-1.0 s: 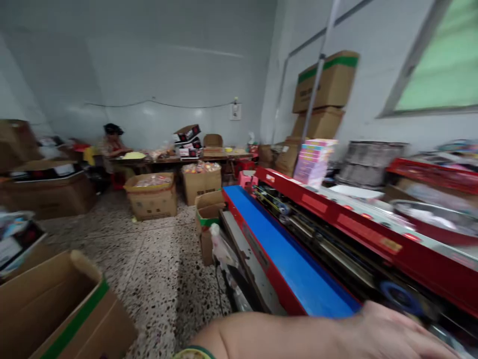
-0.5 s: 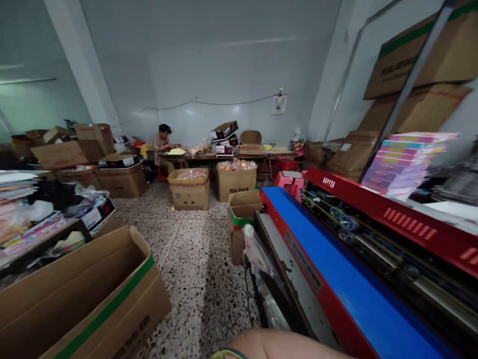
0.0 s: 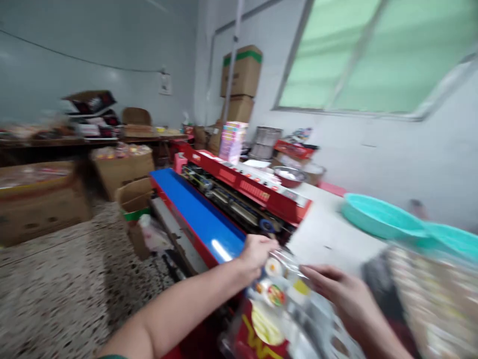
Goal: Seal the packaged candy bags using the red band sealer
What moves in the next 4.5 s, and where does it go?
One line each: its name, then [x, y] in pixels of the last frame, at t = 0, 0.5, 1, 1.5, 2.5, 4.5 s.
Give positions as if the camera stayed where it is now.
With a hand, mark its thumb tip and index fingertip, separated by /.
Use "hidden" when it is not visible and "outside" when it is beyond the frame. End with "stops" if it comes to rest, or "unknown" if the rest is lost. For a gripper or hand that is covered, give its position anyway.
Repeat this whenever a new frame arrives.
clear candy bag with red fries pack: [270, 314] [271, 296] [234, 255] hidden hidden hidden
left hand: [285, 245]/[279, 250] [284, 251]/[276, 247] [253, 226]/[247, 223] unknown
right hand: [305, 271]/[306, 273] [306, 259]/[315, 258] [337, 246]/[345, 250] outside outside/[462, 302] [323, 256]/[334, 254]

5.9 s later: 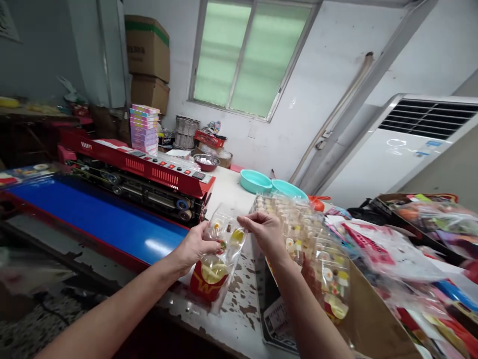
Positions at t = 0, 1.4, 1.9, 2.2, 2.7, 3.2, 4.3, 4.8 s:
clear candy bag with red fries pack: [217, 259] [174, 250] [153, 214] hidden hidden hidden hidden hidden
clear candy bag with red fries pack: [332, 286] [332, 286] [332, 286] [333, 293] [282, 227] [208, 264] [172, 252] [145, 214]
left hand: [225, 248]/[222, 227] [185, 214]/[179, 213] unknown
right hand: [238, 217]/[242, 222] [199, 212]/[206, 212] [271, 223]/[278, 218] [320, 282]/[356, 266] [261, 231]/[296, 201] [231, 215]/[230, 214] [198, 212]/[206, 211] [298, 228]/[313, 220]

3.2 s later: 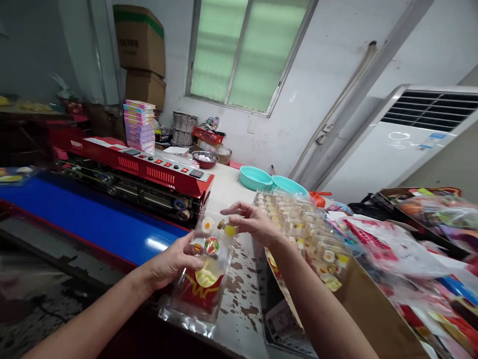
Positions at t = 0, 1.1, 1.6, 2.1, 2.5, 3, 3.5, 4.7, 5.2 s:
clear candy bag with red fries pack: [205, 271] [170, 255] [140, 215] hidden hidden hidden hidden hidden hidden
clear candy bag with red fries pack: [329, 271] [329, 271] [329, 271] [345, 262] [265, 222] [194, 271] [175, 271] hidden [43, 184]
clear candy bag with red fries pack: hidden hidden hidden hidden [323, 264] [323, 264] [323, 264] [333, 263] [250, 225]
left hand: [207, 265]/[212, 235] [182, 215]/[177, 216] unknown
right hand: [230, 216]/[229, 214] [196, 212]/[204, 211] [301, 227]/[316, 218] [330, 248]/[376, 237] [252, 228]/[293, 194] [218, 221]/[220, 224] [203, 223]/[211, 219] [319, 252]/[357, 246] [235, 227]/[275, 195]

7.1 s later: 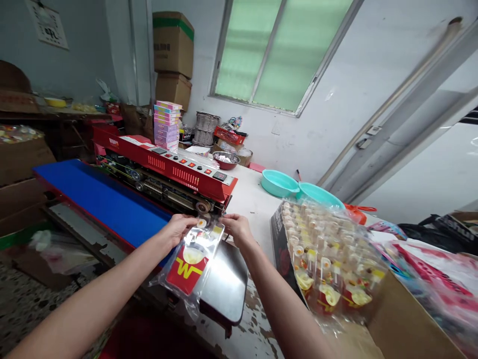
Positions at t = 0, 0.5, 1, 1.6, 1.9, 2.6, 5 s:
clear candy bag with red fries pack: [193, 261] hidden hidden [18, 181] [18, 181] hidden hidden
clear candy bag with red fries pack: [327, 289] [327, 289] [306, 281] [258, 261] [224, 291] [206, 294] [74, 186]
clear candy bag with red fries pack: [302, 274] [302, 274] [302, 274] [302, 274] [302, 274] [302, 274] [279, 240]
right hand: [219, 217]/[225, 218] [313, 241]/[331, 231] unknown

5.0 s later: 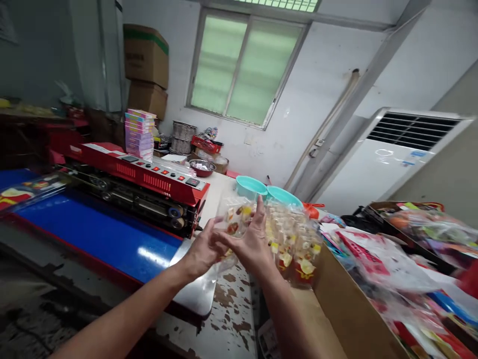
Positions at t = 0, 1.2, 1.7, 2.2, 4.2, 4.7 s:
clear candy bag with red fries pack: [234, 229] [169, 269] [135, 250] [104, 209] hidden hidden
clear candy bag with red fries pack: hidden [262, 259] [266, 259] [269, 259] [165, 266] [121, 239]
left hand: [235, 249]/[226, 219] [184, 227]/[179, 228] [145, 215]/[137, 211] [176, 225]/[169, 212] [178, 228]/[173, 227] [135, 205]/[122, 200]
right hand: [223, 228]/[262, 195] [199, 226]/[205, 223] [227, 212]/[235, 207] [261, 260]/[288, 245] [192, 222]/[198, 221] [266, 226]/[276, 219]

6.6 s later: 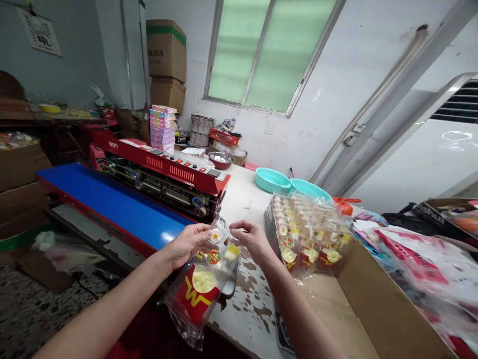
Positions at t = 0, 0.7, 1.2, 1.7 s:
clear candy bag with red fries pack: [203, 279] [194, 277] [192, 263] [195, 260]
left hand: [215, 231]/[218, 230] [210, 234]/[210, 228] [177, 274]/[157, 251] [181, 260]/[155, 234]
right hand: [229, 228]/[232, 228] [224, 245]/[225, 244] stops

